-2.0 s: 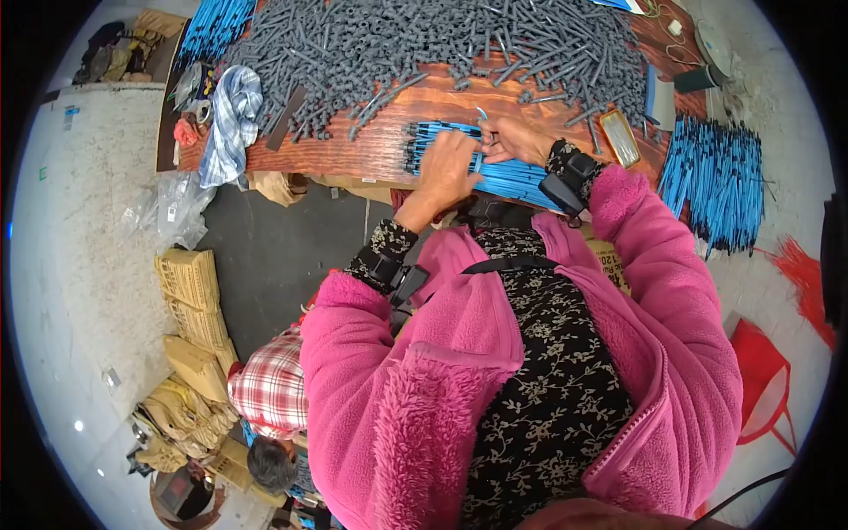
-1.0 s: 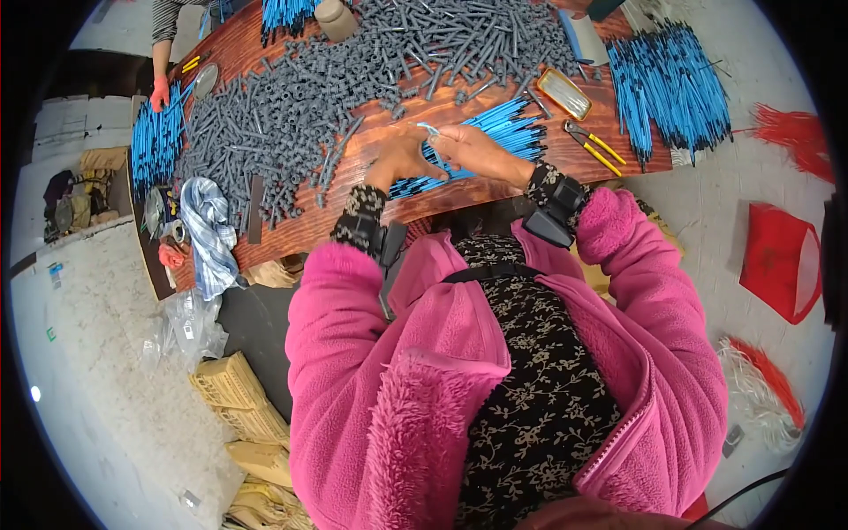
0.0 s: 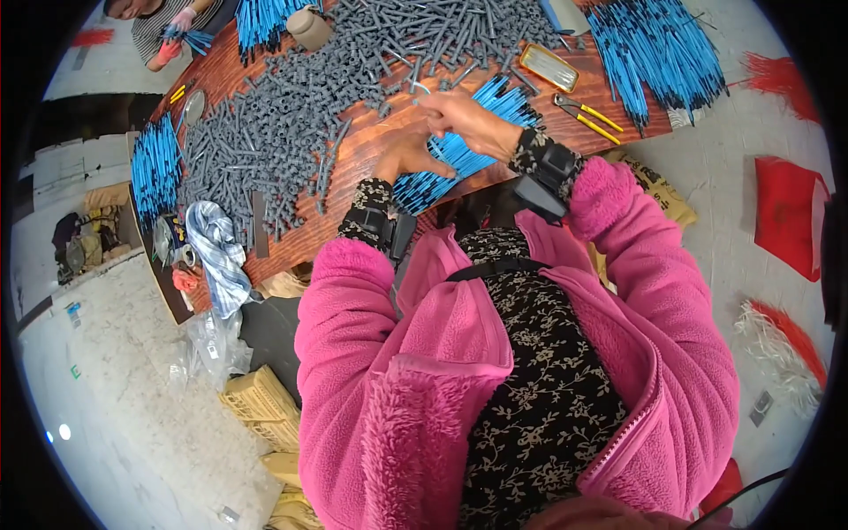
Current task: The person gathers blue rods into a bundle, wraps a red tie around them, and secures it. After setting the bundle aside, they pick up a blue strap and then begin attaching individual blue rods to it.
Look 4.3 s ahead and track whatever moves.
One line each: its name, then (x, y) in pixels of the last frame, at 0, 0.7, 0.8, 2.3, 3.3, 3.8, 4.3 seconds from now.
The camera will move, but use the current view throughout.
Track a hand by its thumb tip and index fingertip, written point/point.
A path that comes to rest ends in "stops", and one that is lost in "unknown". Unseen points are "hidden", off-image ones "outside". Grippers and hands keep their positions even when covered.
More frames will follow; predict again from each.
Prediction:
bundle of blue rods with black tips: (461, 146) (429, 90) (430, 90) (470, 112) (457, 77) (438, 77) (441, 79)
light blue strap: (423, 90) (393, 87) (398, 86) (450, 65) (479, 45) (426, 63) (421, 82)
left hand: (450, 176)/(438, 137) (412, 111)/(400, 89) (414, 112)/(399, 86) (452, 135)/(445, 94) (448, 100)/(438, 60) (433, 98)/(426, 56) (435, 98)/(423, 59)
right hand: (422, 101)/(430, 117) (404, 96)/(417, 105) (405, 94)/(419, 104) (449, 69)/(469, 84) (482, 24)/(472, 39) (449, 65)/(454, 47) (425, 64)/(424, 55)

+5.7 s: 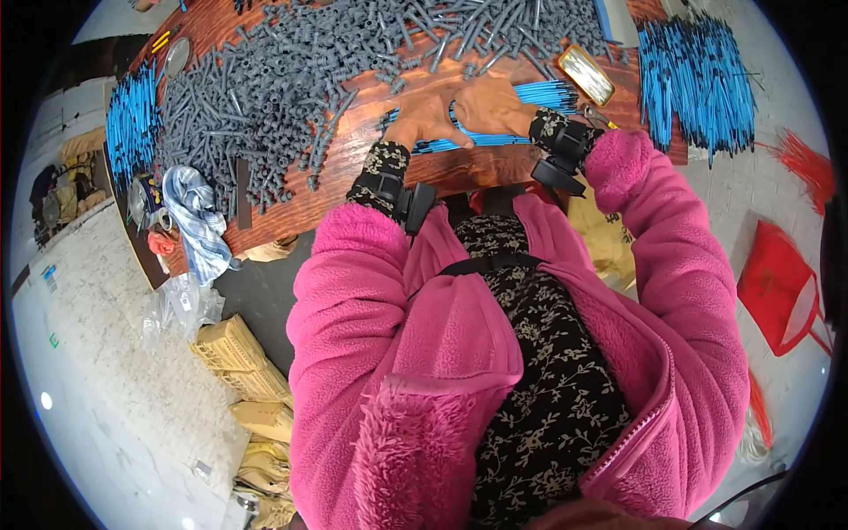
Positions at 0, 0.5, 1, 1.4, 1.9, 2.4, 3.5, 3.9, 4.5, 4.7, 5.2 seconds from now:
bundle of blue rods with black tips: (477, 119) (491, 125) (500, 137) (496, 145) (485, 130) (487, 141) (478, 116) (470, 112) (476, 115) stops
light blue strap: (453, 117) (469, 124) (474, 143) (468, 157) (460, 141) (462, 147) (460, 125) (452, 119) (457, 119) stops
left hand: (467, 144)/(463, 90) (472, 153)/(473, 98) (472, 168)/(473, 109) (475, 185)/(471, 125) (458, 160)/(451, 112) (466, 171)/(465, 123) (464, 138)/(454, 98) (456, 130)/(450, 91) (461, 132)/(457, 92) (466, 132)/(460, 94) (469, 127)/(465, 95)
right hand: (462, 113)/(473, 112) (485, 145)/(480, 112) (490, 142)/(481, 125) (484, 162)/(488, 151) (472, 134)/(483, 128) (477, 160)/(479, 154) (480, 136)/(481, 129) (473, 135)/(468, 125) (466, 143)/(470, 130) (468, 139)/(474, 129) (468, 129)/(465, 123)

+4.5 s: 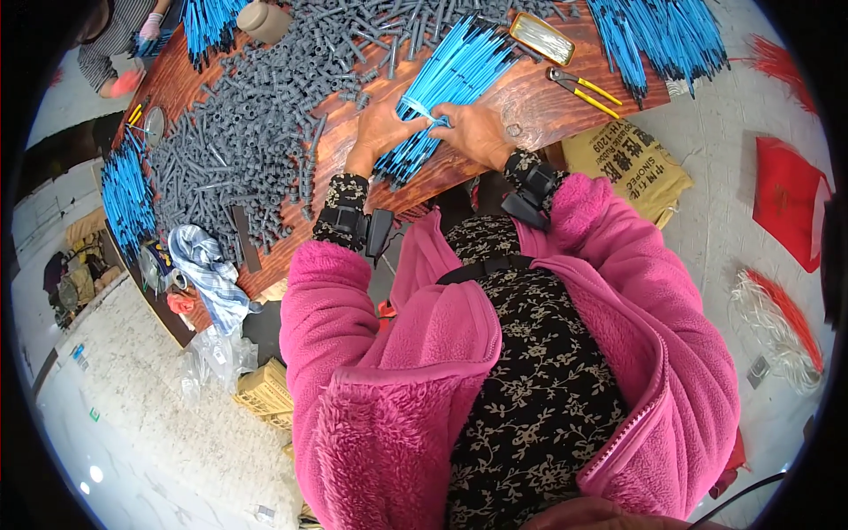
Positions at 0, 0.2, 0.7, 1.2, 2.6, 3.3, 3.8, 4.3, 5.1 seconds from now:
left hand: (428, 121)/(414, 81) (434, 119)/(418, 83) (434, 113)/(423, 82) (424, 121)/(414, 103) (444, 160)/(434, 121) (484, 275)/(499, 29) (440, 127)/(432, 111) (443, 126)/(434, 111) (444, 127)/(427, 111)
right hand: (436, 131)/(437, 116) (437, 126)/(441, 114) (435, 115)/(430, 110) (439, 119)/(432, 117) (448, 144)/(448, 135) (480, 174)/(498, 164) (464, 134)/(472, 131) (457, 131)/(466, 128) (457, 136)/(459, 130)

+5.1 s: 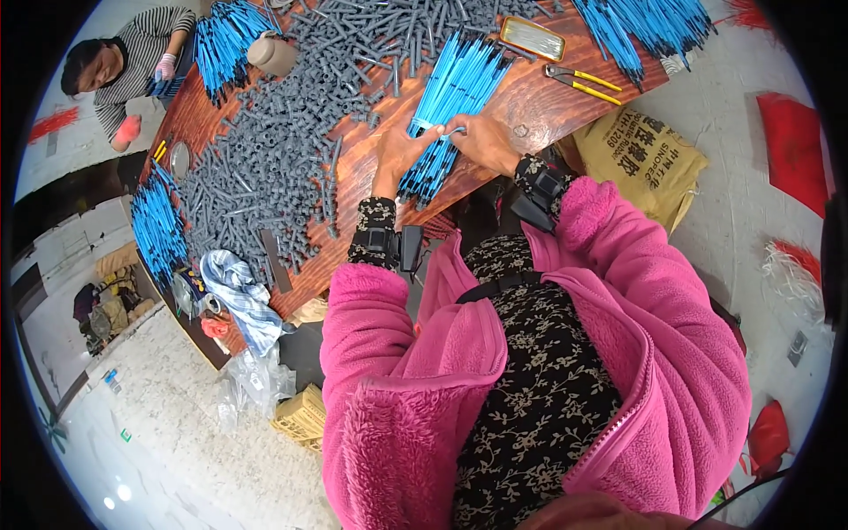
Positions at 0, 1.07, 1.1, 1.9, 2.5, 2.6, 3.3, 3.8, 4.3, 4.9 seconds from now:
bundle of blue rods with black tips: (448, 117) (470, 91) stops
light blue strap: (428, 126) (464, 122) stops
red tie: hidden hidden hidden hidden hidden hidden hidden (586, 28) (579, 18) (568, 46)
left hand: (441, 130)/(426, 120) (685, 65)/(669, 20) (692, 64)/(673, 21) (768, 63)/(752, 46) (776, 81)/(763, 72) (774, 76)/(761, 66) unknown
right hand: (453, 136)/(455, 131) (779, 84)/(775, 84) unknown

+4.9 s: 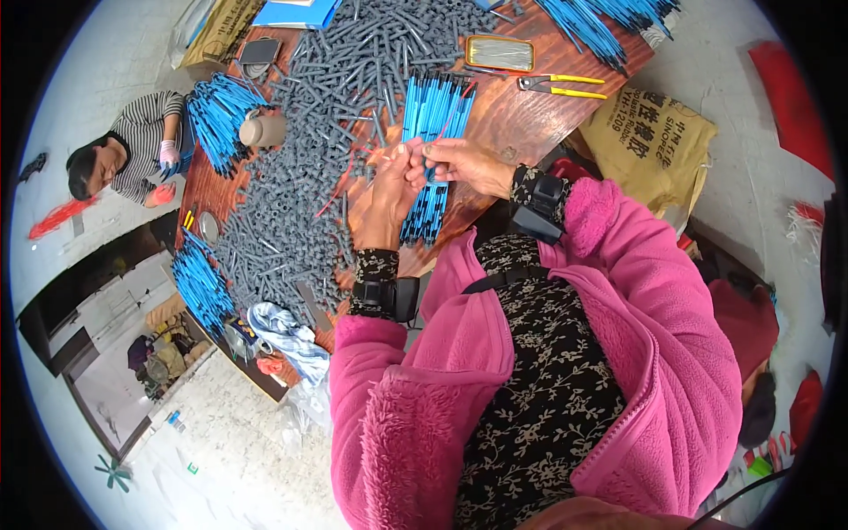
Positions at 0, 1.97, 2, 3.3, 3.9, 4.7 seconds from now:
bundle of blue rods with black tips: (432, 156) (477, 190) (478, 187) (465, 199) stops
light blue strap: (432, 184) (451, 209) (449, 206) (438, 202) stops
red tie: (421, 156) (447, 121) (446, 122) (437, 159) (422, 155) (435, 169)
left hand: (399, 144)/(419, 145) (453, 124)/(459, 134) (450, 122)/(458, 131) (424, 134)/(430, 127) (412, 150)/(414, 143) (421, 140)/(428, 138)
right hand: (429, 147)/(421, 152) (443, 107)/(446, 113) (437, 107)/(441, 112) (437, 140)/(437, 145) (442, 134)/(444, 142) (465, 108)/(457, 112)

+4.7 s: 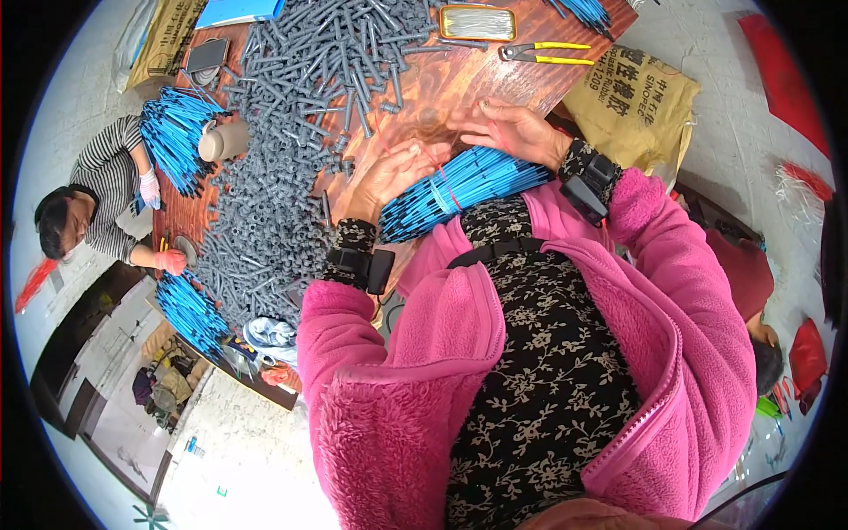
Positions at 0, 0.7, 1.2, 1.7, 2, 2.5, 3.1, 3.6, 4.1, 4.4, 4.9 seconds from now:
bundle of blue rods with black tips: (464, 189) (484, 110) (526, 120) (518, 106) (530, 111) (508, 99) (424, 54) (367, 54) (424, 71) (464, 108) (485, 125)
light blue strap: (440, 196) (451, 120) (497, 135) (497, 132) hidden hidden hidden hidden hidden (433, 129) (457, 161)
red tie: (447, 183) (458, 115) (503, 133) (497, 127) (486, 107) (461, 103) (398, 68) (352, 66) (408, 87) (432, 122) (453, 154)
left hand: (421, 145)/(429, 141) (449, 68)/(452, 75) (502, 83)/(487, 91) (508, 79)/(509, 91) (510, 73)/(515, 83) (480, 80)/(483, 82) (399, 53)/(401, 50) (356, 57)/(356, 55) (400, 61)/(403, 64) (420, 75)/(429, 87) (416, 92)/(424, 104)
right hand: (478, 102)/(469, 109) (502, 130)/(501, 142) (540, 137)/(539, 144) (533, 125)/(523, 136) (559, 109)/(543, 110) (492, 74)/(498, 82) (408, 42)/(413, 46) (361, 47)/(364, 51) (405, 52)/(407, 58) (428, 69)/(431, 79) (449, 140)/(437, 108)

